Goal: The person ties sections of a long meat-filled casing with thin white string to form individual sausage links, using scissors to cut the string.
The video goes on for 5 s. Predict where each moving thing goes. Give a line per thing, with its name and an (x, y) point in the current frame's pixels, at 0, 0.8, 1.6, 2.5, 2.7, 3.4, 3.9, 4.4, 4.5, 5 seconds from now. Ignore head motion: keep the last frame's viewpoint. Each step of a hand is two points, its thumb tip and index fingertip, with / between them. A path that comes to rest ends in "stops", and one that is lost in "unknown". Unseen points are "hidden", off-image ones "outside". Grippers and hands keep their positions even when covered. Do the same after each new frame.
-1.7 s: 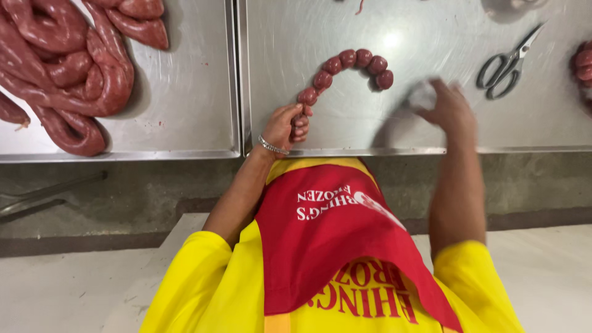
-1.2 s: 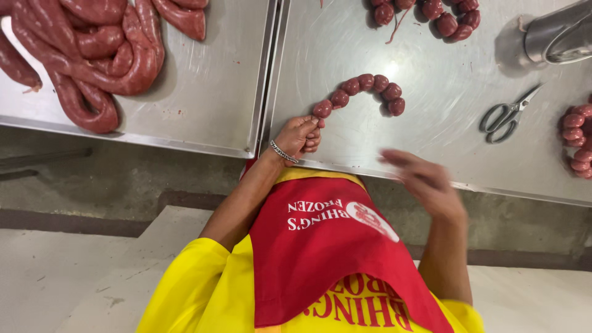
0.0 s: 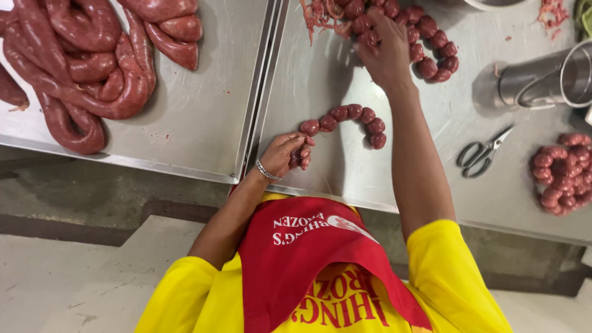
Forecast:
long curved chain of sausage links: (352, 112) (364, 112) (392, 122) (386, 117) (380, 113) (373, 110) (370, 112) (375, 112) stops
short chain of sausage links: (372, 33) (432, 96) (402, 180) (405, 175) (415, 149) (350, 100) (339, 106) (334, 101) stops
left hand: (302, 136)/(310, 145) (315, 135)/(319, 143) (339, 142)/(342, 149) (333, 144)/(338, 152) (328, 146)/(333, 155) (321, 139)/(324, 156) (322, 141)/(319, 154) (320, 139)/(328, 143) (319, 138)/(326, 142) (321, 138)/(324, 144)
right hand: (362, 51)/(374, 19) (457, 68)/(442, 62) (435, 205)/(433, 198) (412, 204)/(406, 207) (438, 161)/(430, 160) (331, 141)/(325, 137) (331, 155)/(333, 154) (329, 153)/(328, 151) (329, 154)/(328, 151) (334, 161)/(339, 153)

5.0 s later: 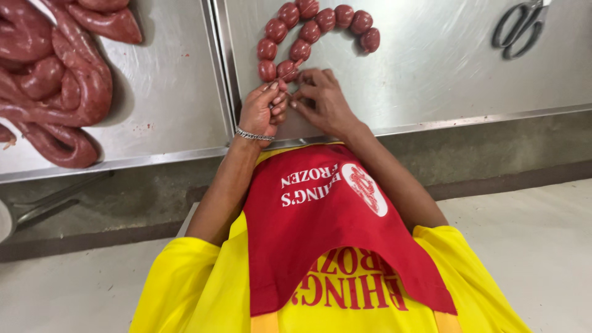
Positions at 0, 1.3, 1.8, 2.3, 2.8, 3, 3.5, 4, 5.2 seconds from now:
long curved chain of sausage links: (325, 20) (295, 18) (291, 12) (285, 17) (297, 23) (292, 22) (290, 18) (282, 10) (269, 21)
short chain of sausage links: (277, 31) (264, 32) (253, 28) (255, 24) (262, 32) (259, 33) (257, 32) (247, 25) (245, 36)
thin white string: hidden hidden (321, 105) (393, 153) hidden hidden hidden (398, 135) hidden
left hand: (275, 83)/(281, 89) (265, 89)/(267, 95) (263, 82)/(268, 88) (261, 79)/(265, 86) (260, 87)/(264, 96) (260, 87)/(264, 97) (262, 81)/(267, 89) (259, 81)/(264, 90) (263, 86)/(269, 94)
right hand: (295, 103)/(296, 91) (284, 91)/(238, 83) (394, 134)/(389, 135) (422, 167)/(426, 160) (430, 79)/(433, 54) (329, 46)/(334, 19) (421, 91)/(410, 72) (419, 154)/(420, 154) (391, 110)/(382, 102)

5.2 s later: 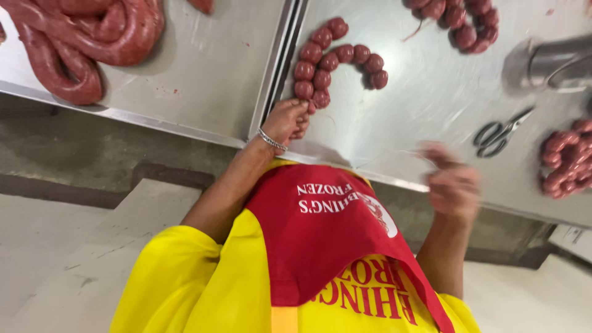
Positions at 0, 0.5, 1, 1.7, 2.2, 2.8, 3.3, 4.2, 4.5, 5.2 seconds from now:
long curved chain of sausage links: (343, 54) (346, 53) (347, 50) (348, 47) (356, 60) (356, 64) (364, 66) (366, 54) stops
short chain of sausage links: (311, 53) (323, 53) (333, 61) (333, 62) (336, 71) (339, 74) (353, 73) (354, 61) stops
black-handled scissors: (504, 131) (504, 131) (504, 131) (504, 131) (507, 151) (488, 156) (455, 176) (362, 152) (352, 150) (346, 147)
thin white string: hidden (397, 197) (443, 237) (385, 206) (332, 161) (334, 162) (340, 156) (335, 150) hidden hidden
left hand: (308, 101)/(310, 111) (305, 100)/(306, 109) (339, 107)/(330, 120) (324, 106)/(326, 114) (305, 110)/(307, 121) (309, 110)/(312, 118) (323, 106)/(330, 104) (324, 97)/(337, 94) (322, 103)/(335, 99) (317, 105)/(323, 108)
right hand: (421, 173)/(417, 164) (403, 217)/(403, 223) (481, 310)/(472, 302) (430, 219)/(436, 218) (469, 162)/(473, 170) (455, 171)/(458, 180) (436, 189)/(433, 194) (372, 187)/(352, 177) (355, 181)/(342, 173) (339, 172)/(338, 174)

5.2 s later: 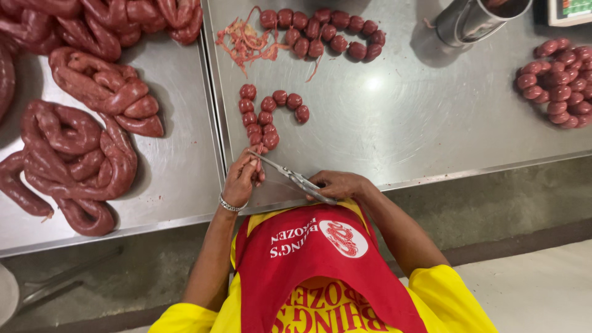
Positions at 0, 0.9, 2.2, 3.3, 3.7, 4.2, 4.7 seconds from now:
short chain of sausage links: (250, 118) (207, 139) stops
black-handled scissors: (296, 179) (387, 145) (362, 154) stops
small pink piece of sausage casing: hidden (297, 167) (295, 132) (363, 132) (362, 141) (354, 147) (366, 144)
left hand: (255, 160)/(263, 159) (294, 165)/(300, 172) (282, 124)/(296, 121) (257, 86)/(263, 98) (348, 138)/(355, 124) (339, 141)/(340, 140) (246, 71)/(241, 82)
right hand: (305, 201)/(314, 200) (385, 163)/(403, 153) (304, 142)/(305, 131) (373, 138)/(372, 135) (377, 150)/(373, 148) (371, 155)/(365, 155) (375, 151)/(373, 151)

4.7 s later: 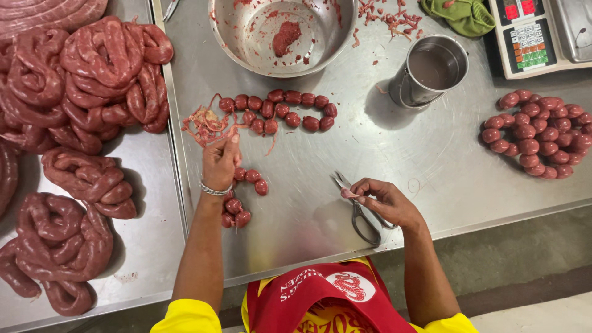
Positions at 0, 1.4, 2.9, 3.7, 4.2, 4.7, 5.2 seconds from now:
long curved chain of sausage links: (240, 176) (240, 176) (240, 176) (240, 176) (240, 176) (267, 165) (330, 212)
short chain of sausage links: (227, 218) (227, 218) (227, 218) (227, 218) (227, 218) (258, 180) (320, 206)
small pink piece of sausage casing: (350, 193) (319, 151) hidden (305, 242) hidden hidden hidden
left hand: (240, 141)/(238, 151) (321, 158)/(325, 141) (243, 6)/outside (222, 226)/(212, 217) (230, 226)/(223, 217) (253, 224)/(249, 213) (267, 215)/(266, 206)
right hand: (359, 199)/(357, 199) (326, 158)/(328, 152) (379, 189)/(379, 188) (301, 201)/(299, 197) (250, 190)/(241, 174) (266, 212)/(270, 206) (312, 196)/(317, 191)

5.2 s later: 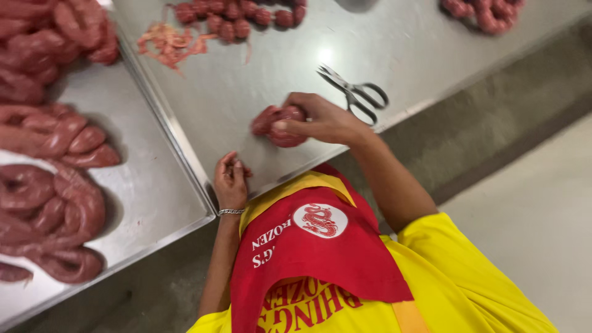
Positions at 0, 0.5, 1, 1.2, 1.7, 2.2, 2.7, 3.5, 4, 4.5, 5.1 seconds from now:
long curved chain of sausage links: (288, 128) (384, 58) outside hidden hidden hidden hidden hidden hidden hidden hidden
short chain of sausage links: (266, 122) (358, 51) hidden hidden hidden hidden hidden hidden hidden hidden hidden
black-handled scissors: (352, 92) (352, 92) (352, 92) (352, 92) (292, 128) (322, 75) (373, 53) (381, 50) (415, 49) (479, 6) outside
left hand: (239, 161)/(236, 152) (191, 185)/(187, 178) (190, 182)/(188, 177) (190, 178)/(196, 177) (180, 178)/(187, 180) (175, 173)/(179, 174) (175, 169)/(180, 171) (166, 169)/(172, 174) (320, 30)/(318, 27) outside outside
right hand: (279, 125)/(284, 118) (378, 13)/outside outside (349, 70)/(357, 54) (326, 115)/(328, 85) (346, 74)/(350, 53) (372, 65)/(377, 43) (377, 67)/(385, 54) (381, 73)/(391, 62) (382, 75)/(395, 65) (377, 63)/(392, 53)

